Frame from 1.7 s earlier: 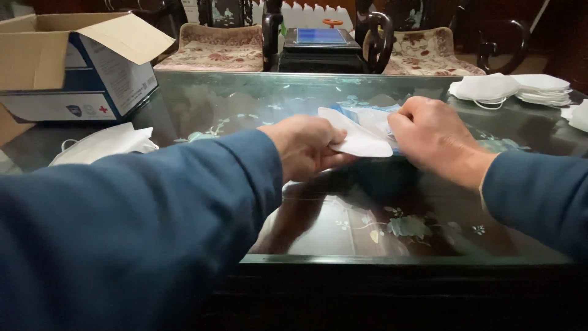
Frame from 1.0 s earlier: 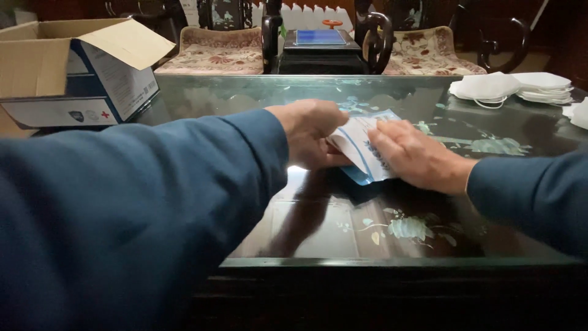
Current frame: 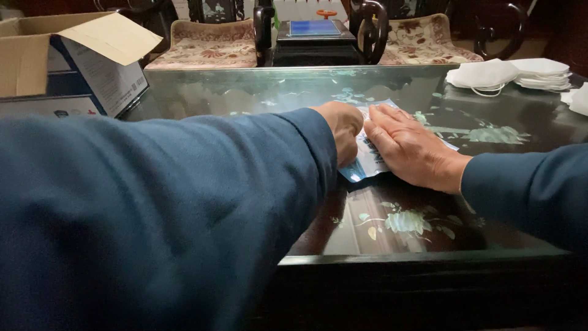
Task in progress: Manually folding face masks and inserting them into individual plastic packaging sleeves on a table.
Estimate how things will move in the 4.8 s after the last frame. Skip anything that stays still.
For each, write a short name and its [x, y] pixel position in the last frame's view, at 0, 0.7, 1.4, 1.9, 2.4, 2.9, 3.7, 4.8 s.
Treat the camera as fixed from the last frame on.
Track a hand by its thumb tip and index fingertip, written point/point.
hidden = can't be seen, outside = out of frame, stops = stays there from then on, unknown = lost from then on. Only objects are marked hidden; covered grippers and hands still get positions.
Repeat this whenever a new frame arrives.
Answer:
blue and white plastic mask pouch: [386, 143] [447, 136] [526, 139] [523, 138] [520, 127] [520, 127] [520, 127] [514, 148]
white folded face mask: [89, 149] [89, 149] [96, 153] [129, 104] [335, 108] [342, 118] [328, 116] [338, 135]
left hand: [355, 137]/[341, 142] [308, 133]/[304, 141] [104, 154]/[62, 162] [128, 104]/[124, 109] [311, 119]/[312, 118] [315, 110]/[308, 126] [332, 131]/[330, 136] [330, 131]/[334, 131]
right hand: [367, 126]/[361, 116] [458, 147]/[463, 147] [531, 131]/[535, 122] [526, 130]/[535, 121] [495, 67]/[485, 81] [339, 125]/[343, 131] [350, 129]/[350, 133] [449, 95]/[462, 112]

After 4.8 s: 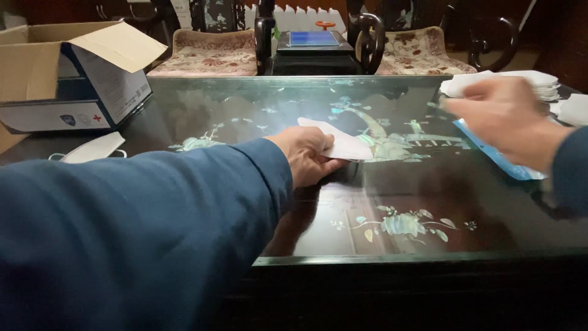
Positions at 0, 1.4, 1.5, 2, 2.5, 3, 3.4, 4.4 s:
blue and white plastic mask pouch: [505, 154] [370, 161] [369, 154] [382, 156] [388, 152] [376, 154] [472, 143] [503, 145]
white folded face mask: [338, 142] [346, 146] [333, 153] hidden hidden hidden hidden hidden
left hand: [330, 137]/[334, 137] [344, 150]/[336, 153] [336, 128]/[342, 143] [371, 143]/[360, 149] [353, 156]/[347, 151] [307, 167]/[302, 164] [300, 147]/[299, 144] [100, 172]/[65, 169]
right hand: [445, 104]/[457, 121] [356, 130]/[358, 143] [361, 118]/[370, 127] [374, 127]/[382, 117] [370, 124]/[376, 117] [366, 139]/[371, 126] [477, 139]/[485, 147] [507, 136]/[513, 126]

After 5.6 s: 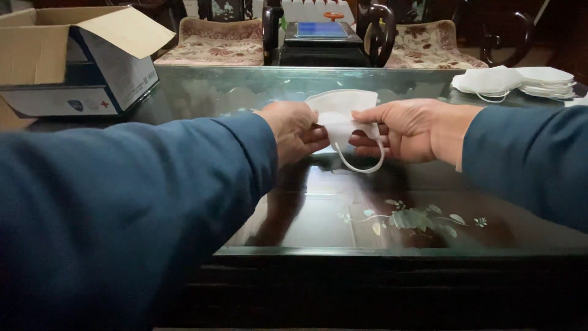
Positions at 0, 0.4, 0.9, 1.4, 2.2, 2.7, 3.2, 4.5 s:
blue and white plastic mask pouch: [511, 119] [511, 119] [511, 119] [511, 119] [476, 131] [392, 131] [387, 147] [385, 151]
white folded face mask: [343, 112] [347, 110] [355, 117] [348, 128] [353, 127] [363, 135] [342, 137] hidden
left hand: [320, 113]/[309, 120] [346, 149]/[340, 134] [337, 128]/[332, 129] [322, 96]/[330, 119] [338, 125]/[345, 120] [350, 129]/[340, 131] [363, 117]/[345, 126] [356, 142]/[331, 136]
right hand: [352, 119]/[354, 123] [358, 128]/[358, 133] [372, 114]/[359, 125] [362, 126]/[373, 121] [482, 129]/[484, 145] [388, 114]/[384, 124] [351, 128]/[355, 144] [363, 138]/[360, 120]

